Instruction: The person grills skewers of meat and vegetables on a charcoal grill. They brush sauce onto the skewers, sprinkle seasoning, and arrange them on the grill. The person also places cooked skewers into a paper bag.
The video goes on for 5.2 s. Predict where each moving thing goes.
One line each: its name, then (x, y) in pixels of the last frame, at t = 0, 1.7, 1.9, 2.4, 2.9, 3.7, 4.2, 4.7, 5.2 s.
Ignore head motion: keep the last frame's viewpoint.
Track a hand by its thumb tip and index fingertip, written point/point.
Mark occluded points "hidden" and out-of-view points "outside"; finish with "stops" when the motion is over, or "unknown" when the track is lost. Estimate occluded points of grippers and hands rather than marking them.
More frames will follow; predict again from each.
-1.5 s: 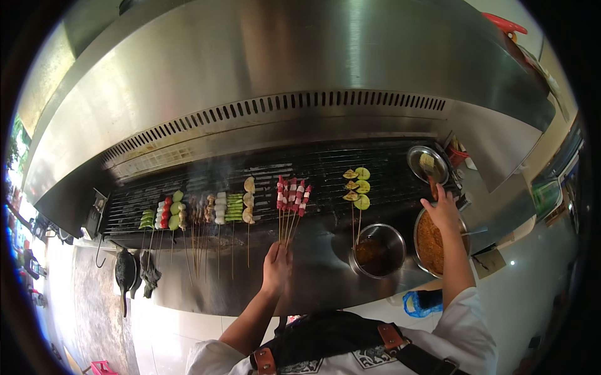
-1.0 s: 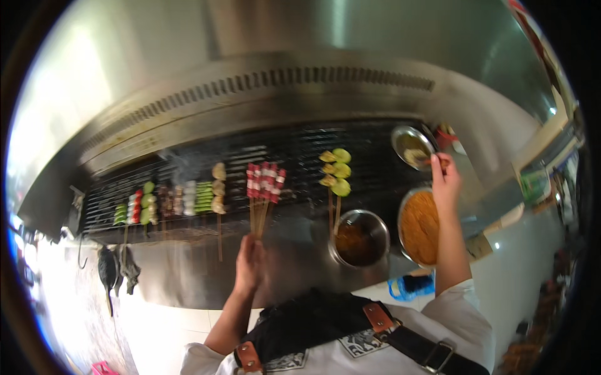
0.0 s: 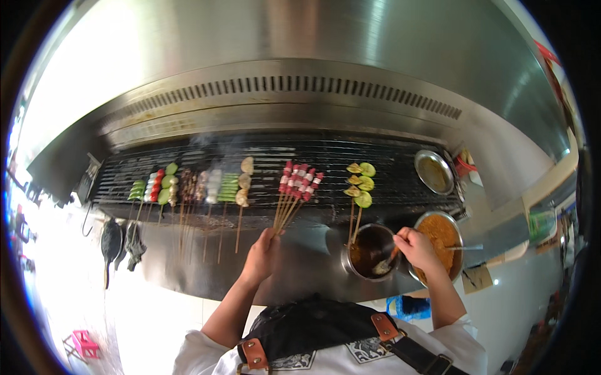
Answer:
bunch of raw red meat skewers: (300, 182) (306, 173) (308, 181) (306, 189) (301, 183) (305, 188) (305, 185) (145, 155) (128, 188)
basting brush with wooden handle: (390, 260) (323, 128) (330, 145) (296, 172) (332, 159) (310, 162) (326, 155) (436, 157) (450, 182)
left hand: (278, 237)/(278, 231) (286, 236)/(291, 235) (286, 234)/(294, 231) (273, 235)/(276, 236) (267, 233)/(263, 230) (275, 235)/(279, 236) (273, 236)/(277, 239) (143, 223)/(149, 222) (122, 225)/(127, 225)
right hand: (397, 237)/(401, 243) (338, 107)/(337, 109) (341, 125)/(342, 129) (297, 166)/(303, 165) (346, 147)/(346, 148) (313, 147)/(318, 148) (336, 147)/(338, 150) (458, 159)/(456, 151) (468, 186)/(467, 185)

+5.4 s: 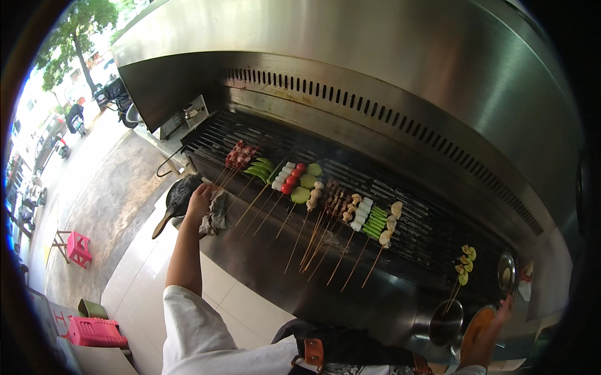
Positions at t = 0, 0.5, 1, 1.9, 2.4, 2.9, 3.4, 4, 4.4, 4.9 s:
bunch of browned meat skewers: (334, 198) (334, 198) (331, 183) (452, 253) stops
skewer of brown mushrooms: (351, 207) (351, 207) (351, 207) (351, 207) (332, 198) (340, 202) stops
skewer of white rice cakes: (362, 214) (362, 214) (362, 214) (362, 214) (362, 214) (362, 214) (346, 202) stops
skewer of green beans: (376, 222) (376, 222) (376, 222) (376, 222) (376, 222) (376, 222) (376, 222) (375, 221) (359, 212) (360, 214)
left hand: (211, 187)/(215, 189) (293, 248)/(295, 234) (314, 230)/(319, 236) (321, 246)/(318, 238) (303, 235)/(302, 236) (335, 254)/(335, 249) (323, 244)/(326, 243) (342, 268)/(341, 260) (330, 257)/(336, 256) (356, 273)/(364, 273)
right hand: (510, 296)/(509, 295) (511, 305)/(507, 308) (506, 328)/(506, 319) (399, 339)/(386, 339) (392, 336)/(380, 335) (392, 335)/(380, 336) (393, 335)/(381, 336) (387, 335)/(377, 334) (386, 335)/(375, 335) (380, 338)/(367, 337)

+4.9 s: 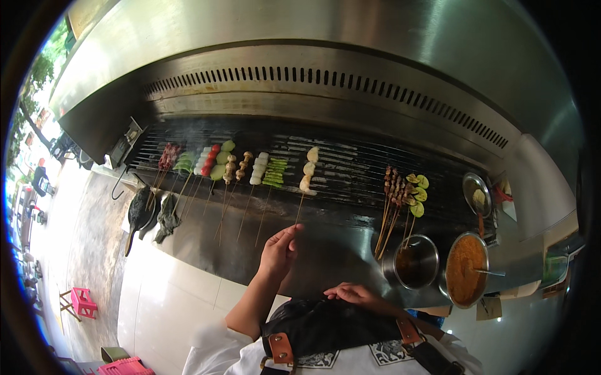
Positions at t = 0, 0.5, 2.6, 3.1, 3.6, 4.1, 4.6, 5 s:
bunch of browned meat skewers: (395, 187) (395, 187) (461, 261) (456, 265) (465, 270) (469, 268) (371, 181) (384, 186)
metal ladle: (481, 271) (481, 271) (489, 295) (499, 274) (504, 274) (509, 278) (485, 289) (477, 294)
skewer of pale dumplings: (309, 170) (290, 168) stops
left hand: (290, 231)/(299, 228) (273, 234)/(282, 231) (431, 274)/(428, 280) (422, 285)/(421, 280) (434, 287)/(435, 294) (431, 287)/(426, 287) (347, 232)/(347, 232) (390, 233)/(392, 238)
right hand: (339, 292)/(327, 294) (335, 296)/(324, 296) (497, 294)/(489, 302) (512, 276)/(504, 282) (518, 278)/(510, 284) (522, 286)/(514, 290) (501, 289)/(494, 296) (470, 314)/(473, 312)

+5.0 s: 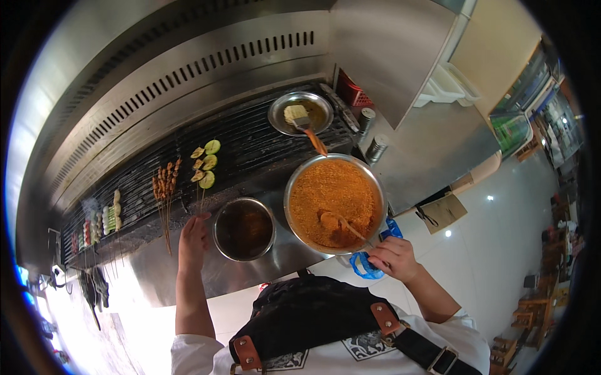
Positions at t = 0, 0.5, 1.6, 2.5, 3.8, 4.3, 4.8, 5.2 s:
basting brush with wooden handle: (306, 128) (306, 128) (306, 128) (306, 128) (259, 225) (198, 187) (158, 164) (144, 180)
metal ladle: (353, 232) (396, 215) (378, 200) (337, 239) stops
skewer of round green vegetable slices: (209, 162) (311, 207) (335, 208) (212, 177) (165, 182) stops
skewer of small vegetable wedges: (198, 164) (304, 198) hidden (189, 174) (141, 188) (141, 188) (141, 188) (144, 193)
left hand: (195, 218)/(206, 220) (258, 257)/(264, 262) (290, 245)/(294, 250) (189, 253)/(192, 250) (145, 233)/(151, 229) (151, 237)/(152, 231) (154, 239)/(156, 232) (153, 237)/(161, 236)
right hand: (373, 255)/(375, 251) (437, 202)/(426, 217) (422, 185)/(411, 198) (389, 218)/(388, 204) (256, 224)/(260, 220) (196, 181)/(198, 180) (145, 151)/(153, 152) (134, 172)/(137, 169)

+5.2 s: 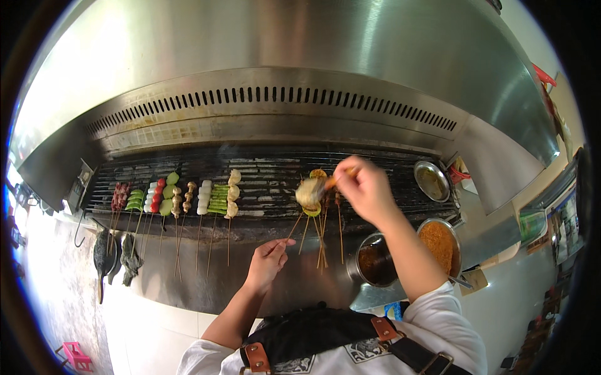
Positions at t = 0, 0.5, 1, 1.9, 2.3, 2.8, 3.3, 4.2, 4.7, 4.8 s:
basting brush with wooden handle: (326, 184) (343, 158) (324, 179) (277, 162) (292, 151) (388, 255) (388, 255) (297, 184) (308, 169) (300, 185)
bunch of browned meat skewers: (330, 197) (330, 197) (330, 197) (330, 197) (330, 197) (325, 193) (327, 211) (297, 200) (286, 198) (284, 200)
skewer of round green vegetable slices: (315, 192) (315, 192) (315, 192) (269, 187) stops
skewer of small vegetable wedges: (306, 195) (285, 184) (249, 193) stops
left hand: (284, 243)/(295, 244) (267, 247)/(277, 245) (283, 245)/(293, 246) (262, 242)/(270, 239) (263, 248)/(272, 243) (324, 238)/(334, 235) (343, 292)/(347, 292) (273, 257)/(270, 254) (278, 245)/(286, 248) (280, 246)/(288, 247)
right hand: (338, 174)/(341, 173) (364, 146)/(363, 148) (334, 160)/(339, 164) (282, 150)/(288, 153) (307, 139)/(311, 141) (395, 251)/(397, 250) (395, 252)/(398, 250) (299, 170)/(301, 166) (319, 155)/(321, 155) (303, 171)/(306, 168)

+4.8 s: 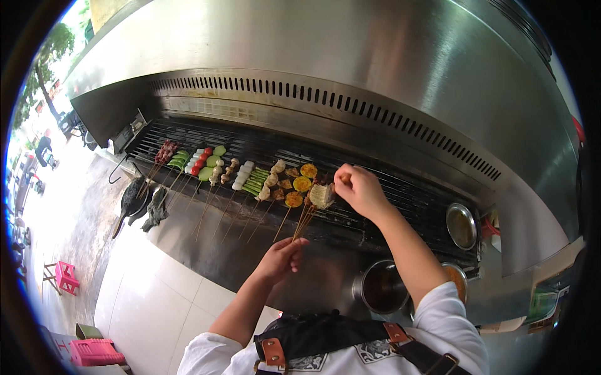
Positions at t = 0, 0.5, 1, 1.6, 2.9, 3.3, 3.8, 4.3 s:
basting brush with wooden handle: (332, 189) (344, 175) (397, 181) (466, 236) (452, 241) stops
left hand: (298, 240)/(305, 244) (292, 237)/(300, 242) (277, 249)/(283, 255) (226, 215)/(224, 213) (238, 221)/(235, 219) (233, 222)/(236, 217) stops
right hand: (338, 177)/(342, 175) (348, 171)/(350, 170) (423, 178)/(420, 174) (473, 248)/(479, 242) (292, 313)/(278, 303) stops

